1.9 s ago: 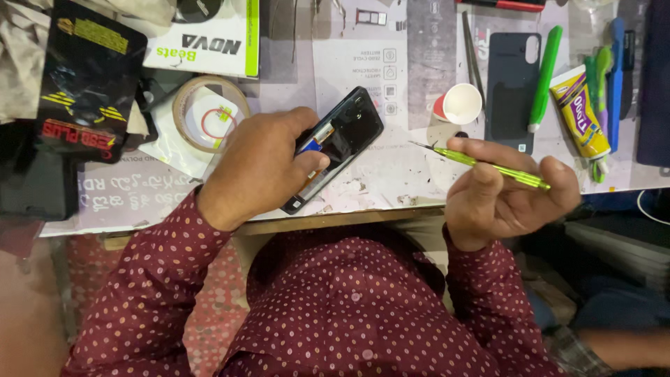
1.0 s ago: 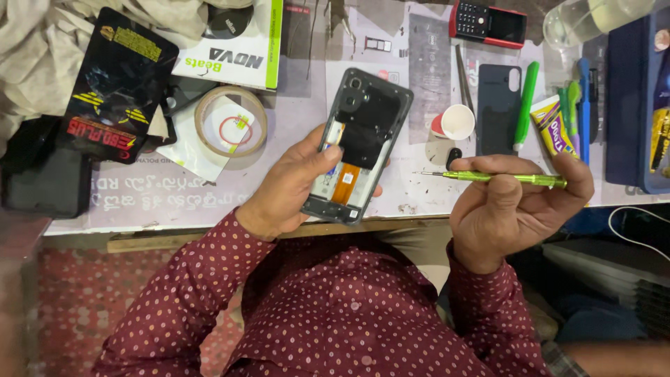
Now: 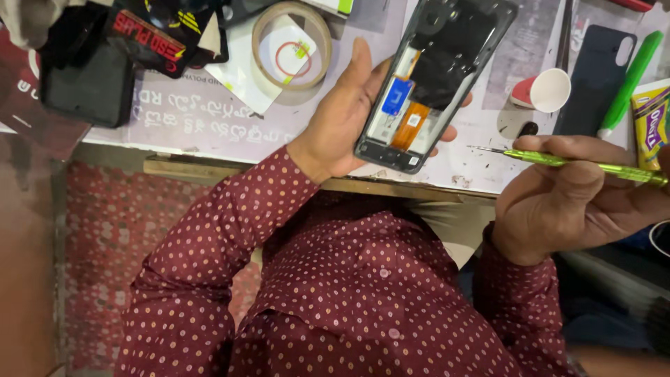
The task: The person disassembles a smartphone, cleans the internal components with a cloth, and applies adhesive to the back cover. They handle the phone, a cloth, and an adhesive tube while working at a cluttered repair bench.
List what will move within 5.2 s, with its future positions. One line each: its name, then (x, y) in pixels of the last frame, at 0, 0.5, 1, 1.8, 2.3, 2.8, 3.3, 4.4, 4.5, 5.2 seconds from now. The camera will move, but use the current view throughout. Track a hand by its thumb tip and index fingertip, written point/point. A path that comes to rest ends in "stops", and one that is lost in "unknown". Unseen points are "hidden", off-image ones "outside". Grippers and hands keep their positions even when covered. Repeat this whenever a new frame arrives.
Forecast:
opened smartphone without back cover: (434, 79) (452, 62) (447, 61) (427, 99) (399, 143) (393, 154) (391, 149) (395, 158) (395, 156) (396, 142)
yellow-green precision screwdriver: (574, 164) (549, 168) (541, 167) (567, 162) (575, 162) (578, 160) (567, 163) (580, 165) (582, 163) (602, 159)
left hand: (358, 47)/(445, 65) (371, 33)/(465, 47) (366, 25)/(467, 40) (387, 58)/(464, 76) (356, 113)/(437, 117) (343, 132)/(430, 134) (336, 116)/(427, 125) (353, 140)/(431, 125) (350, 138)/(431, 129) (327, 96)/(433, 96)
right hand: (592, 166)/(664, 155) (557, 170)/(633, 153) (555, 166)/(633, 152) (588, 154)/(659, 148) (594, 162)/outside (599, 161)/outside (584, 154)/outside (604, 165)/outside (604, 163)/outside (618, 162)/outside

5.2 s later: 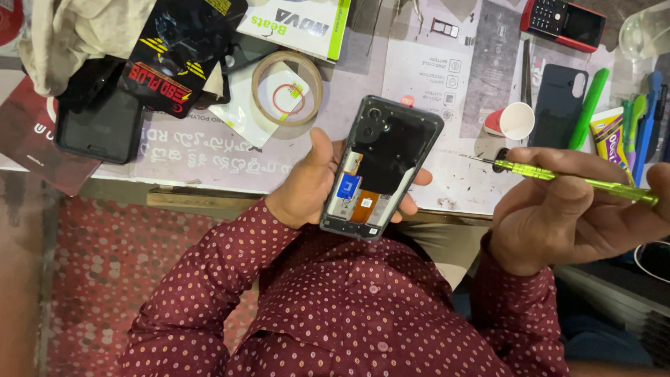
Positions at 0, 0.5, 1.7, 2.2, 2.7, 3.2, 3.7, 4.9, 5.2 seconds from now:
opened smartphone without back cover: (381, 168) (382, 161) (406, 106) (393, 106) (392, 106) (388, 93) stops
yellow-green precision screwdriver: (563, 179) (560, 193) (536, 196) (509, 200) (509, 200) (464, 193) (461, 189) (454, 164) (447, 162)
left hand: (316, 129)/(413, 125) (312, 115)/(419, 128) (346, 60)/(434, 74) (331, 61)/(420, 71) (325, 58)/(419, 72) (326, 52)/(415, 57) (329, 52)/(415, 56) (359, 50)/(417, 53) (358, 48)/(416, 56)
right hand: (577, 182)/(661, 173) (577, 189)/(660, 187) (554, 201)/(634, 191) (526, 191)/(591, 191) (525, 199)/(592, 195) (470, 204)/(524, 203) (461, 194)/(512, 194) (440, 172)/(475, 147) (451, 162)/(474, 143)

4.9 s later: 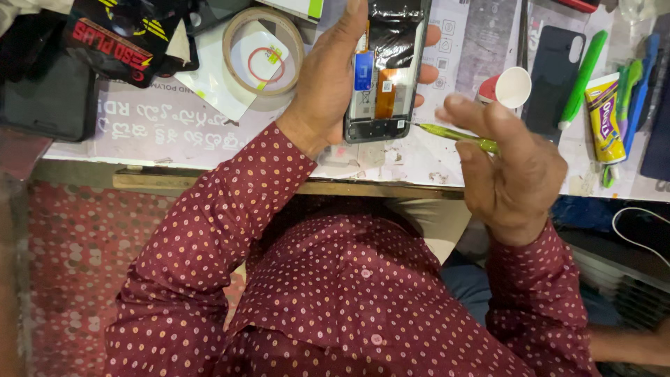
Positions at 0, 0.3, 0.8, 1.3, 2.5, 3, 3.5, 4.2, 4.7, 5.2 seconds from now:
opened smartphone without back cover: (387, 54) (385, 56) (396, 60) (396, 70) (397, 76) (390, 72) (387, 72) (377, 102) (374, 128) (382, 126)
yellow-green precision screwdriver: (461, 136) (451, 134) (436, 133) (446, 141) (445, 142) (447, 141) (598, 102) (472, 17) stops
small red and white paper cup: (508, 88) (508, 88) (508, 88) (508, 88) (508, 88) (508, 88) (508, 88) (508, 88) (532, 52) (510, 47)
left hand: (351, 2)/(417, 7) outside/(416, 11) (403, 38)/(406, 45) (402, 44)/(379, 12) (401, 49)/(381, 19) (393, 52)/(375, 26) (388, 55)/(371, 28) (377, 81)/(374, 59) (374, 114)/(372, 91) (384, 113)/(382, 81)
right hand: (443, 146)/(487, 116) (455, 135)/(485, 111) (449, 130)/(466, 106) (445, 151)/(475, 121) (467, 149)/(486, 119) (445, 147)/(475, 121) (606, 123)/(630, 122) (527, 43)/(542, 14) (520, 74)/(549, 18) (500, 140)/(511, 117)

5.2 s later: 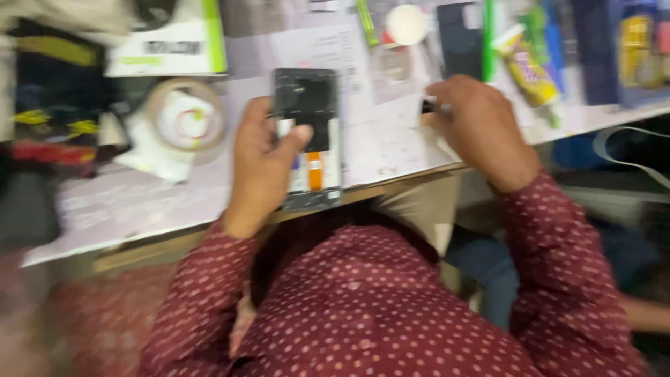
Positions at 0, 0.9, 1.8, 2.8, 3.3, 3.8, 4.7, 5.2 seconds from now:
opened smartphone without back cover: (309, 138) (336, 151) (331, 156) (330, 149) (331, 146) (322, 149) (330, 151) (330, 153)
black oval camera lens cover: (427, 107) (355, 109) (334, 113) (353, 130) (350, 131) (330, 120) (320, 106) (328, 110)
left hand: (306, 127)/(295, 101) (331, 145)/(333, 115) (330, 148)/(336, 116) (324, 146)/(327, 112) (326, 146)/(325, 107) (322, 145)/(323, 109) (326, 126)/(329, 114) (329, 130)/(329, 121)
right hand: (430, 119)/(432, 95) (370, 115)/(358, 89) (353, 120)/(345, 101) (369, 131)/(370, 144) (371, 137)/(369, 147) (351, 119)/(347, 108) (344, 111)/(343, 75) (349, 110)/(345, 89)

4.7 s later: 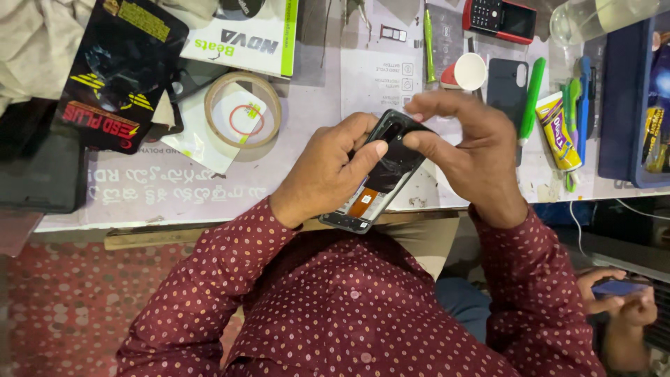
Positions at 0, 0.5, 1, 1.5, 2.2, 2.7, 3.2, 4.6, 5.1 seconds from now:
opened smartphone without back cover: (379, 172) (377, 174) (376, 177) (377, 181) (373, 171) (372, 163) (364, 160) (375, 135) (380, 140)
black oval camera lens cover: (394, 132) (392, 135) (387, 136) (389, 134) (398, 127) (407, 116) (404, 116) (407, 100) (407, 100)
left hand: (382, 147)/(384, 135) (383, 151)/(382, 141) (387, 150)/(386, 143) (384, 148)/(388, 146) (396, 129)/(391, 126) (403, 135)/(395, 120) (403, 124)/(398, 111) outside (376, 135)/(384, 116)
right hand: (404, 137)/(414, 102) (405, 135)/(406, 114) (403, 133)/(407, 113) (407, 131)/(403, 115) (420, 141)/(412, 120) (424, 137)/(427, 114) (419, 135)/(427, 111) (434, 110)/(443, 106) (425, 125)/(430, 109)

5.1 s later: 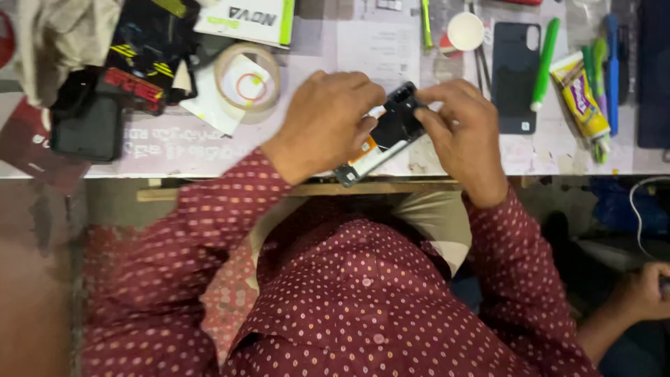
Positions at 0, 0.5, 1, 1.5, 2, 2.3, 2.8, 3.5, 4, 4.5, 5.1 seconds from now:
opened smartphone without back cover: (382, 134) (378, 145) (381, 146) (382, 145) (373, 145) (372, 145) (370, 133) stops
wooden drawer: (325, 188) (325, 188) (325, 188) (325, 188) (325, 188) (325, 188) (325, 188) (318, 177) (320, 194) (315, 186) (319, 227)
left hand: (372, 124)/(377, 106) (390, 118)/(381, 101) (394, 123)/(379, 110) (392, 125)/(375, 107) (322, 151)/(305, 130) (215, 86)/(190, 58) (294, 226)/(289, 212) (264, 201)/(247, 184) (286, 197)/(272, 179) (290, 226)/(276, 191) (264, 254)/(259, 245)
right hand: (422, 116)/(423, 99) (408, 108)/(395, 74) (409, 108)/(393, 75) (437, 121)/(440, 109) (419, 138)/(423, 132) (418, 148)/(421, 147) (397, 240)/(388, 214) (400, 188)/(406, 179) (406, 228)/(412, 205) (394, 200)/(402, 178) (399, 254)/(404, 230)

